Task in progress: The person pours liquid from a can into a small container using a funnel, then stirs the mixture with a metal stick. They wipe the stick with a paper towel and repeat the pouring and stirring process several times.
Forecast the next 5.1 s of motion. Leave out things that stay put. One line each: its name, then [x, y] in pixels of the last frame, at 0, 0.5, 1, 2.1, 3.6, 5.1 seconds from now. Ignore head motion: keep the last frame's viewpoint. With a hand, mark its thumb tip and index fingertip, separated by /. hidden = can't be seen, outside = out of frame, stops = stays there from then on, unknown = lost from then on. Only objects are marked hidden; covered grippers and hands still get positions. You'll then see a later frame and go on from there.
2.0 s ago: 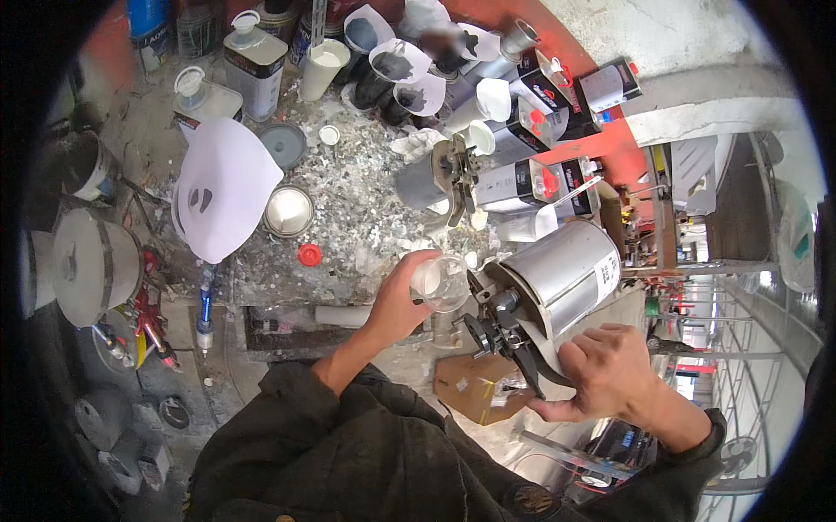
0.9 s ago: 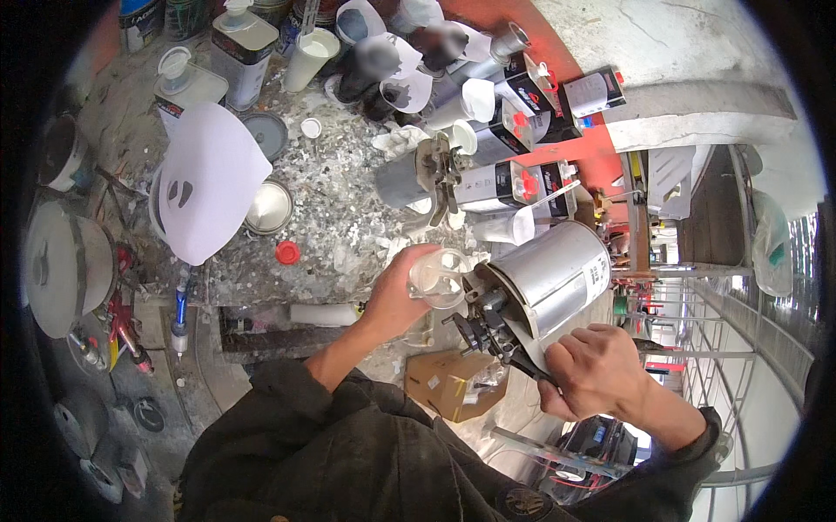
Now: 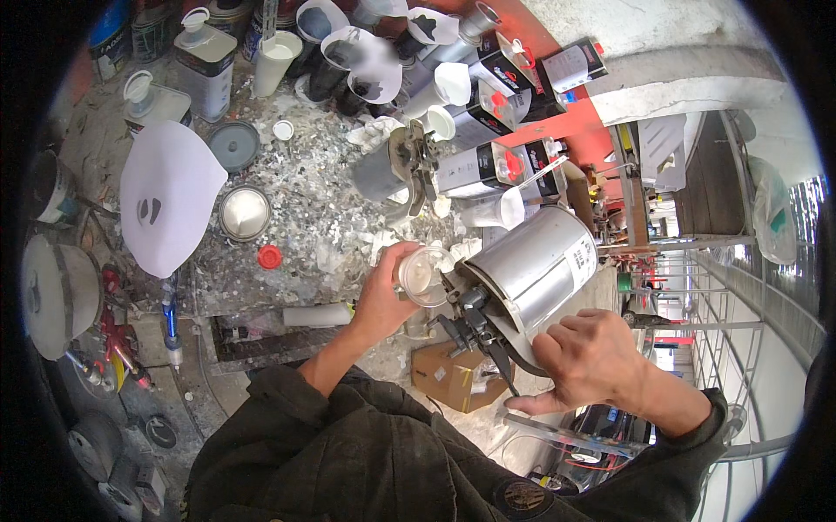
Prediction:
silver paint can with mixing lid: [522, 281] [524, 281] [527, 282] [506, 320] [324, 190] [324, 190]
small clear plastic cup: [425, 277] [427, 279] [431, 278] [402, 292] [381, 317] [433, 248]
slotted metal mixing stick: [538, 175] [538, 175] [538, 175] [538, 175] [538, 175] [558, 193]
left hand: [432, 299]/[415, 247] [430, 302]/[417, 251] [433, 301]/[420, 250] [403, 320]/[393, 260] [382, 338]/[370, 294] [475, 220]/[467, 226]
right hand: [513, 398]/[566, 361] [536, 376]/[562, 357] [537, 377]/[555, 358] [566, 372]/[545, 358] [439, 338]/[433, 334] [542, 185]/[544, 183]

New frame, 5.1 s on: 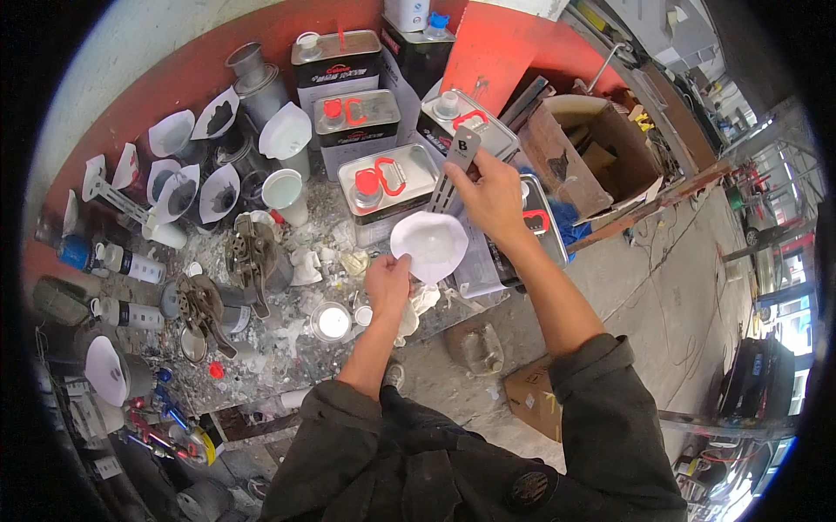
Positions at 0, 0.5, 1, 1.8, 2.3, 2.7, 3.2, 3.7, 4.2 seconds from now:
slotted metal mixing stick: [451, 176] [582, 178] [552, 278] [312, 381] [182, 511] outside [277, 506] stops
left hand: [409, 255]/[404, 265] [403, 250]/[400, 257] [415, 342]/[406, 332] outside outside [286, 516]/[286, 512] [289, 501]/[289, 498] [294, 510]/[295, 510] [289, 511]/[290, 512]
right hand: [447, 169]/[461, 160] [604, 142]/[606, 141] [612, 287]/[605, 281] [404, 362]/[391, 351] [162, 481]/[163, 480] [244, 511]/[243, 514] [263, 486]/[263, 493] [256, 481]/[253, 475] [266, 487]/[263, 482]

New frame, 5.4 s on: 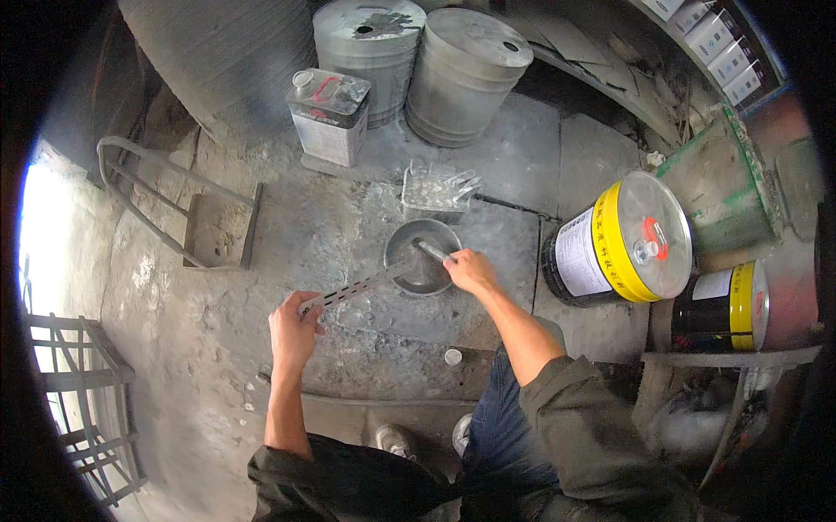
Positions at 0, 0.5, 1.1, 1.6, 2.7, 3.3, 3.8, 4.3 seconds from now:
slotted metal mixing stick: [355, 287] [368, 285] [365, 290] [363, 290] [367, 291] [354, 291] [341, 305] [161, 258]
small cleaning brush: [432, 251] [425, 262] [417, 275] [428, 269] [441, 265] [394, 282] [430, 269] hidden
left hand: [318, 309]/[317, 298] [325, 306]/[325, 299] [327, 311]/[328, 288] [320, 305]/[308, 286] [330, 308]/[324, 301] [321, 296]/[318, 296] [272, 330]/[268, 321] [122, 432]/[127, 396]
right hand: [442, 262]/[449, 264] [435, 276]/[444, 278] [425, 295]/[433, 294] [440, 282]/[448, 283] [449, 277]/[457, 279] [412, 303]/[422, 305] [437, 291]/[463, 269] outside

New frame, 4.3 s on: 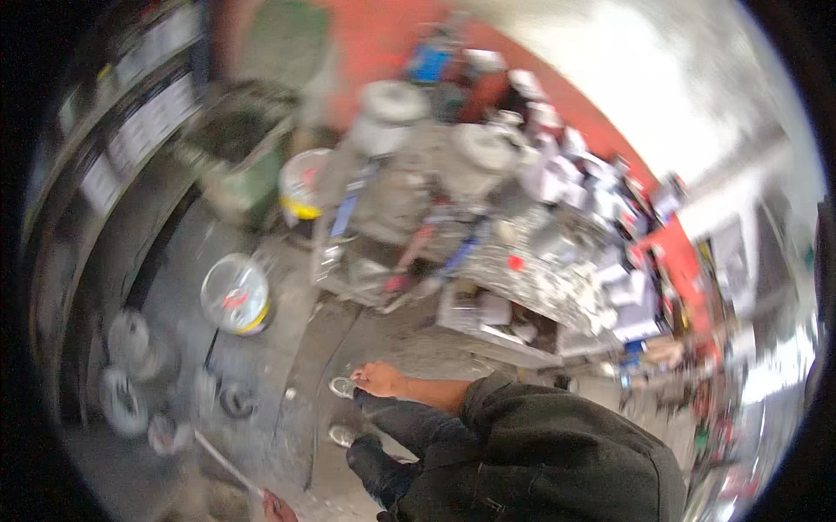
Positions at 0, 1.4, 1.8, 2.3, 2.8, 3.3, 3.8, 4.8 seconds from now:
slotted metal mixing stick: [231, 467] [249, 458] [262, 472] [315, 427] [443, 407] [562, 454] [615, 463] [616, 466]
crumpled white paper towel: hidden [599, 349] [477, 399] [366, 485] [437, 449] [604, 421] [634, 470] [626, 479]
left hand: [276, 503]/[266, 495] [307, 493]/[286, 477] [332, 510]/[323, 507] [365, 494]/[361, 483] [431, 489]/[428, 489] [527, 489]/[516, 487] [595, 456]/[583, 459] [603, 460]/[607, 445]
right hand: [358, 388]/[359, 385] [616, 357]/[611, 349] [509, 379]/[495, 378] [370, 483]/[359, 478] [437, 447]/[426, 442] [609, 420]/[605, 412] [635, 472]/[634, 466] [626, 479]/[624, 473]

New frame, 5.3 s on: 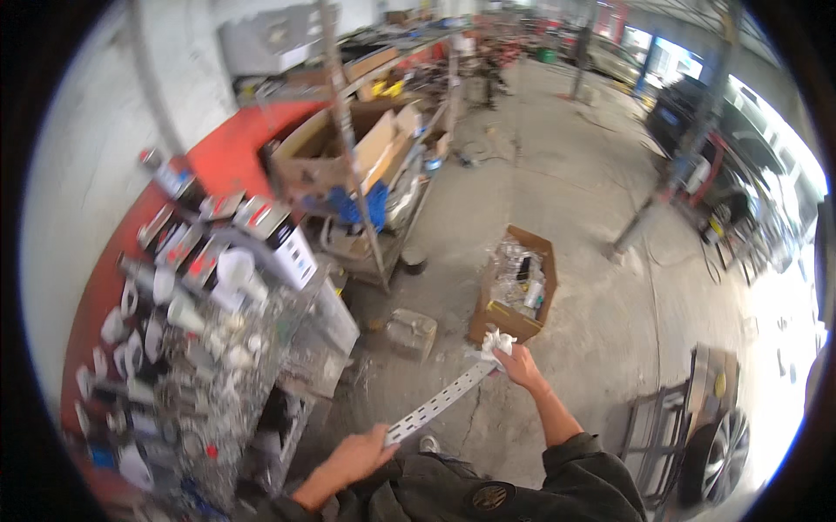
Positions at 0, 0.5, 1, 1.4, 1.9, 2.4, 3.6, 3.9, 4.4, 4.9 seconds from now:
small clear plastic cup: [238, 358] [238, 358] [238, 358] [238, 358] [243, 348] [244, 347] [250, 342] [243, 343] [232, 367] [242, 338]
slotted metal mixing stick: [440, 401] [330, 429] [308, 442] [369, 432] [467, 404] [303, 275] [236, 289] [211, 308] [192, 358] [212, 314]
crumpled white paper towel: [495, 346] [384, 369] [278, 320] stops
rectangular black and white can with red handle: [278, 241] [278, 241] [278, 241] [278, 241] [278, 241] [278, 241] [278, 241] [288, 230] [293, 227] [321, 263]
left hand: [400, 449]/[386, 429] [352, 487]/[341, 484] [328, 493]/[325, 493] [309, 419]/[306, 421] [277, 351]/[251, 343] [283, 362]/[258, 340] [295, 366]/[277, 335] [286, 366]/[262, 343] [276, 387]/[249, 373] [285, 355]/[264, 338]
right hand: [504, 347]/[502, 349] [383, 364]/[386, 365] [311, 391]/[298, 381] [391, 421]/[388, 416] [455, 405]/[458, 401] [298, 284]/[301, 289] [252, 276]/[253, 265] [303, 258]/[325, 214] [298, 250]/[326, 211] [343, 274]/[365, 214]

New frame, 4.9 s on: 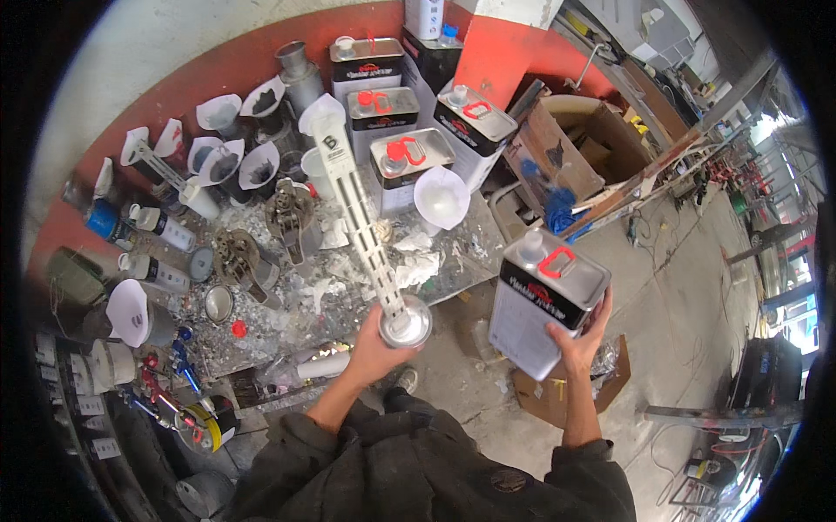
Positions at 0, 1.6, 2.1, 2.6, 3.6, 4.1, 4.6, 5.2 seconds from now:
small clear plastic cup: [405, 324] [466, 332] [465, 330] [464, 324] [464, 307] [342, 383] [281, 409] [227, 370]
slotted metal mixing stick: [359, 219] [476, 236] [468, 235] [459, 228] [401, 202] [220, 308] [175, 350] [219, 255]
rectangular black and white can with red handle: [546, 303] [533, 375] [531, 370] [532, 361] [544, 334] [539, 222] [510, 216] [350, 263]
left hand: [420, 347]/[405, 303] [471, 358]/[465, 312] [468, 358]/[461, 308] [468, 350]/[463, 304] [466, 335]/[453, 287] [362, 396]/[324, 356] [320, 415]/[274, 381] [270, 387]/[257, 338]
right hand: [548, 327]/[606, 285] [549, 412]/[582, 341] [548, 407]/[580, 336] [546, 399]/[579, 330] [548, 372]/[596, 318] [533, 245]/[592, 229] [501, 236]/[560, 231] [237, 313]/[232, 277]

